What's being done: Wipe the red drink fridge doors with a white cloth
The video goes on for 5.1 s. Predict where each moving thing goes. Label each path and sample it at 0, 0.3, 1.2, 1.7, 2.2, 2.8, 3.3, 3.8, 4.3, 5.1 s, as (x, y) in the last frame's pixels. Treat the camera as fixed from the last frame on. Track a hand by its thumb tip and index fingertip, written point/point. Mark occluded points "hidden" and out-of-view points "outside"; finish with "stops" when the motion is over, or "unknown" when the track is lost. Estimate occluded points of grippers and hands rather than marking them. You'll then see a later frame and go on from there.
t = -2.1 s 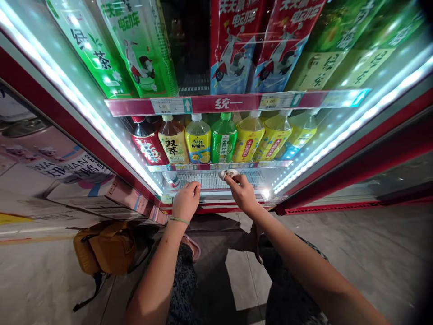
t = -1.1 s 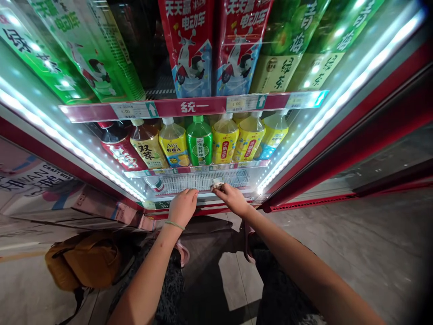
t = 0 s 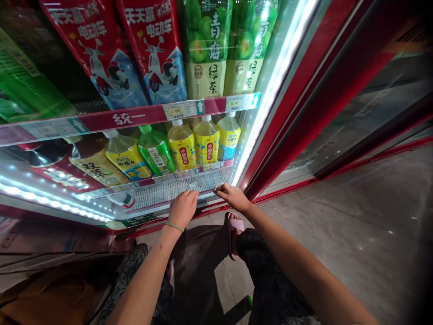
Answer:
white cloth: (219, 189) (237, 176) (242, 169) (215, 175) (186, 188) (155, 203) (137, 206) (113, 217) (110, 219) (179, 130)
left hand: (195, 196)/(199, 196) (200, 193)/(204, 194) (199, 193)/(202, 194) (184, 195)/(188, 194) (162, 199)/(167, 197) (121, 206)/(129, 202) (97, 215)/(106, 209) (58, 231)/(63, 216) (32, 239)/(42, 221) (66, 157)/(85, 135)
right hand: (220, 194)/(216, 192) (235, 180)/(231, 177) (240, 175)/(234, 171) (213, 182)/(209, 178) (185, 195)/(180, 192) (156, 207)/(151, 205) (141, 210)/(134, 209) (121, 220)/(110, 221) (116, 224)/(107, 225) (184, 141)/(173, 134)

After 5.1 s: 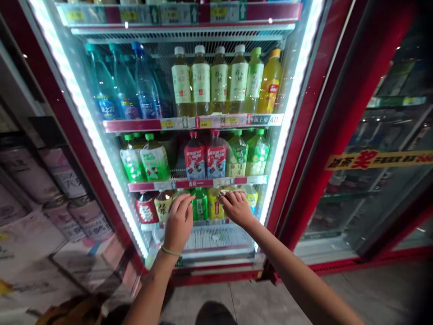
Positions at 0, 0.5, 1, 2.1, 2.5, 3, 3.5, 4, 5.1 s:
white cloth: (223, 194) (266, 82) outside outside outside outside outside hidden hidden
left hand: (189, 204)/(196, 196) (223, 86)/(235, 71) outside outside outside outside unknown
right hand: (224, 200)/(219, 196) (265, 93)/(260, 80) outside outside outside outside outside unknown

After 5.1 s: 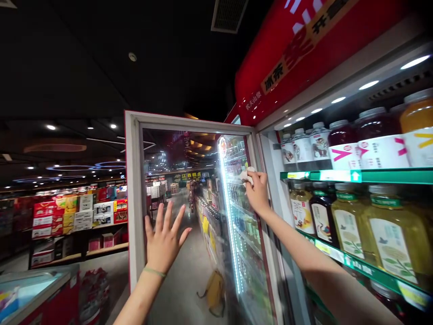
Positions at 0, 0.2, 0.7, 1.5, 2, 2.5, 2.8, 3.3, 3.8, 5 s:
white cloth: (247, 175) (245, 157) (241, 145) (244, 141) (242, 138) (233, 143) (236, 139) (218, 142) (219, 142) (199, 142)
red-framed glass fridge door: (200, 248) (195, 240) (190, 222) (189, 230) (189, 232) (190, 233) (193, 231) (195, 230) (197, 222) (204, 227)
left hand: (185, 226)/(183, 208) (187, 223)/(183, 205) (200, 170)/(198, 155) (198, 171)/(195, 157) (197, 171)/(195, 157) (197, 171)/(195, 157) (197, 171)/(195, 157) (196, 172)/(193, 158) (195, 172)/(192, 159) (182, 180)/(184, 169)
right hand: (247, 183)/(243, 175) (248, 166)/(243, 156) (242, 150)/(238, 143) (242, 145)/(237, 143) (242, 145)/(239, 137) (239, 149)/(232, 144) (240, 144)/(233, 139) (225, 148)/(216, 145) (223, 148)/(214, 143) (205, 147)/(197, 144)

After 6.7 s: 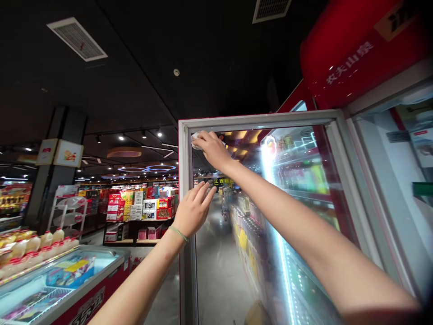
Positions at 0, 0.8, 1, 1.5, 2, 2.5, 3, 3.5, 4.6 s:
white cloth: (197, 141) (202, 147) (197, 141) (198, 157) (217, 150) (201, 151) (204, 164) (247, 147) (224, 162)
red-framed glass fridge door: (267, 248) (265, 251) (268, 253) (271, 254) (273, 254) (276, 256) (278, 264) stops
left hand: (207, 201)/(217, 188) (202, 203)/(212, 192) (201, 202)/(212, 192) (203, 203)/(212, 192) (205, 206)/(215, 192) (202, 209)/(213, 196) (203, 210)/(213, 196) (215, 201)/(222, 186) (216, 207)/(224, 191)
right hand: (204, 143)/(194, 145) (207, 150)/(195, 151) (207, 148)/(196, 149) (207, 159)/(196, 163) (222, 158)/(208, 157) (211, 160)/(198, 161) (214, 167)/(201, 169) (250, 157)/(237, 152) (236, 171)/(222, 174)

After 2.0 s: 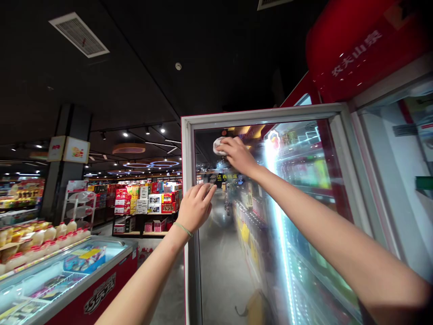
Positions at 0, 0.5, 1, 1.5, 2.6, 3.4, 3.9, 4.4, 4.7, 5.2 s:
white cloth: (219, 146) (204, 147) (206, 159) (249, 143) (226, 158) (248, 150) (273, 142) (276, 138) (292, 140) (312, 135)
red-framed glass fridge door: (271, 244) (274, 245) (275, 253) (275, 254) (278, 254) (282, 248) (275, 244) (272, 241) (274, 241) (276, 238)
left hand: (208, 199)/(217, 186) (205, 202)/(215, 190) (206, 202)/(215, 190) (217, 195)/(224, 180) (218, 200)/(225, 185) (232, 194)/(239, 179) (231, 194)/(238, 180) (236, 195)/(254, 182) (275, 186)/(287, 173) (273, 187)/(286, 171)
right hand: (224, 153)/(210, 153) (213, 155)/(200, 156) (216, 162)/(204, 164) (251, 153)/(239, 148) (237, 166)/(223, 169) (257, 162)/(242, 162) (278, 156)/(262, 149) (287, 154)/(269, 144) (299, 153)/(284, 143) (321, 151)/(305, 138)

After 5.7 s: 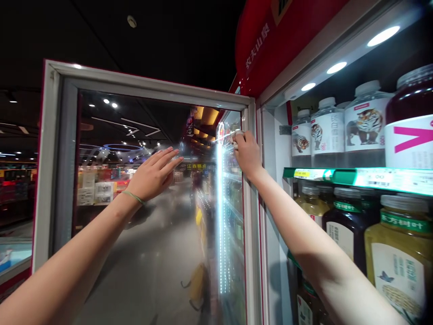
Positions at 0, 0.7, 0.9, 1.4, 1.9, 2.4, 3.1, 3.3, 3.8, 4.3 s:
white cloth: (236, 141) (234, 147) (234, 147) (230, 152) (223, 145) (211, 138) (198, 134) (212, 137) (208, 145) (226, 150)
right hand: (238, 146)/(230, 141) (238, 153)/(232, 153) (239, 154)/(233, 154) (236, 159)/(231, 159) (227, 149)/(220, 148) (223, 145)/(211, 143) (212, 140)/(199, 141) (215, 144)/(205, 146) (219, 147)/(210, 151) (229, 155)/(219, 155)

